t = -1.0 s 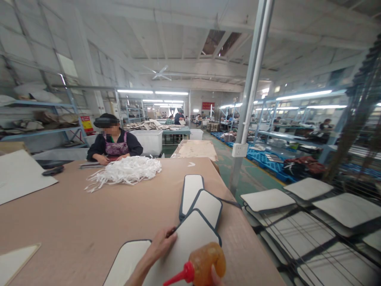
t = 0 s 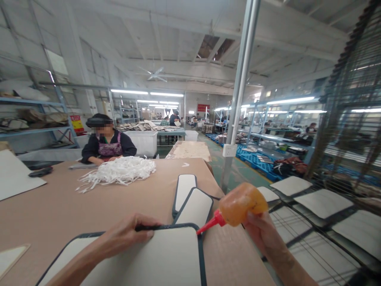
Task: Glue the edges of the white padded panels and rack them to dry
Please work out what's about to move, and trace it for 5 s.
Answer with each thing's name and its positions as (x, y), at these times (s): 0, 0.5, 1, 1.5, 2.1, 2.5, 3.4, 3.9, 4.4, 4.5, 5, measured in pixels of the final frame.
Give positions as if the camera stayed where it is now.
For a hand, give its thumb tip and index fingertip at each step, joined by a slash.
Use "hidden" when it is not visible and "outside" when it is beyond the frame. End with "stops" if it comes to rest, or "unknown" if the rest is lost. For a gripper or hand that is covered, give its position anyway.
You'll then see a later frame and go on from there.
glue bottle with red nozzle: (240, 206) (243, 209) (243, 213) (244, 219) (247, 226) (248, 231) (245, 224) (239, 219) (234, 217) (232, 218) (229, 218)
white padded panel with dark edging: (140, 262) (136, 265) (135, 265) (133, 265) (132, 271) (134, 272) (148, 245) (156, 240) (159, 239) (159, 239) (161, 237)
right hand: (248, 211)/(248, 197) (251, 215)/(250, 200) (249, 218)/(243, 195) (252, 225)/(243, 196) (253, 232)/(246, 200) (254, 234)/(249, 200) (248, 230)/(258, 205) (242, 228)/(253, 204) (236, 223)/(247, 200) (235, 223)/(245, 200) (231, 224)/(240, 201)

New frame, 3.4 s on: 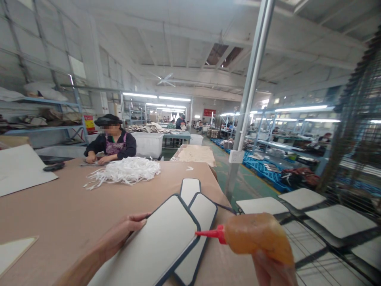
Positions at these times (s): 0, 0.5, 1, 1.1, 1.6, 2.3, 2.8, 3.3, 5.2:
glue bottle with red nozzle: (254, 235) (248, 230) (242, 227) (240, 228) (237, 228) (230, 233) (228, 237) (222, 243) (219, 216)
white padded panel with dark edging: (152, 248) (160, 243) (162, 243) (162, 243) (164, 241) (160, 244) (157, 247) (156, 252) (168, 240)
left hand: (153, 222)/(159, 215) (156, 225)/(161, 220) (157, 223)/(161, 218) (158, 223)/(162, 217) (162, 217)/(165, 214) (166, 210)/(169, 207) (166, 208)/(169, 205) (167, 206)/(170, 203) (162, 218)/(163, 225)
right hand: (258, 243)/(268, 216) (251, 239)/(262, 214) (244, 234)/(255, 210) (243, 233)/(253, 209) (238, 234)/(248, 210) (232, 236)/(241, 216) (229, 242)/(237, 216) (224, 250)/(233, 219) (220, 219)/(233, 204)

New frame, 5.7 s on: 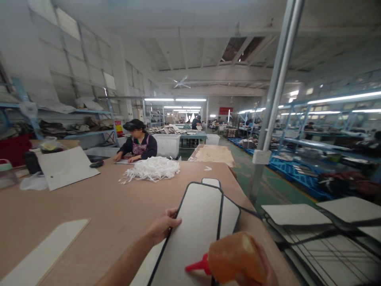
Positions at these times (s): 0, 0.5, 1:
glue bottle with red nozzle: (234, 257) (234, 240) (236, 242)
right hand: (239, 266)/(250, 236) (236, 248)/(246, 223) (241, 247)/(250, 223)

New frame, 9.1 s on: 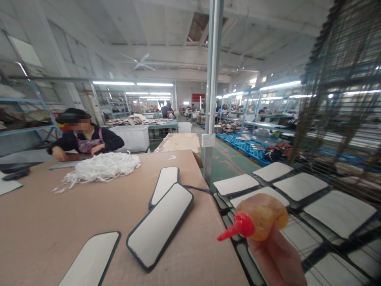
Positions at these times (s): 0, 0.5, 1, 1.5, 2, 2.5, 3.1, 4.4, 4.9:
glue bottle with red nozzle: (260, 218) (214, 204) (174, 196) (174, 191) (172, 193) (186, 197) (184, 199) (184, 208) (179, 210)
white padded panel with dark edging: (152, 223) (106, 250) (83, 242) (92, 236) (90, 236) (89, 234) (82, 240) (82, 246) (86, 243)
right hand: (273, 218)/(262, 205) (218, 211)/(217, 183) (174, 200)/(182, 172) (174, 189)/(177, 169) (177, 191)/(178, 170) (184, 205)/(195, 174) (182, 205)/(193, 177) (179, 215)/(194, 182) (176, 216)/(191, 183)

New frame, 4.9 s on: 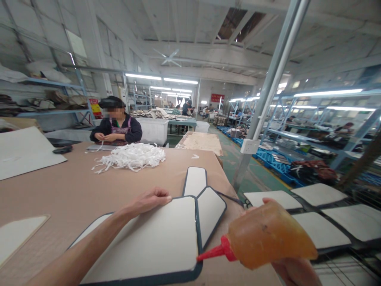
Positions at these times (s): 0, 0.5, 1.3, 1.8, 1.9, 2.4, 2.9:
glue bottle with red nozzle: (267, 236) (266, 226) (257, 208) (249, 211) (247, 213) (246, 218) (245, 226)
white padded panel with dark edging: (146, 242) (159, 230) (172, 221) (173, 226) (171, 228) (166, 234) (162, 238)
left hand: (174, 199)/(165, 208) (170, 192)/(166, 201) (169, 196)/(170, 204) (170, 197)/(172, 205) (170, 197)/(170, 205) (170, 195)/(169, 204) (173, 191)/(172, 199)
right hand: (276, 248)/(271, 202) (270, 233)/(276, 200) (259, 217)/(270, 191) (252, 218)/(261, 190) (250, 219)/(258, 191) (250, 225)/(256, 195) (249, 237)/(256, 199)

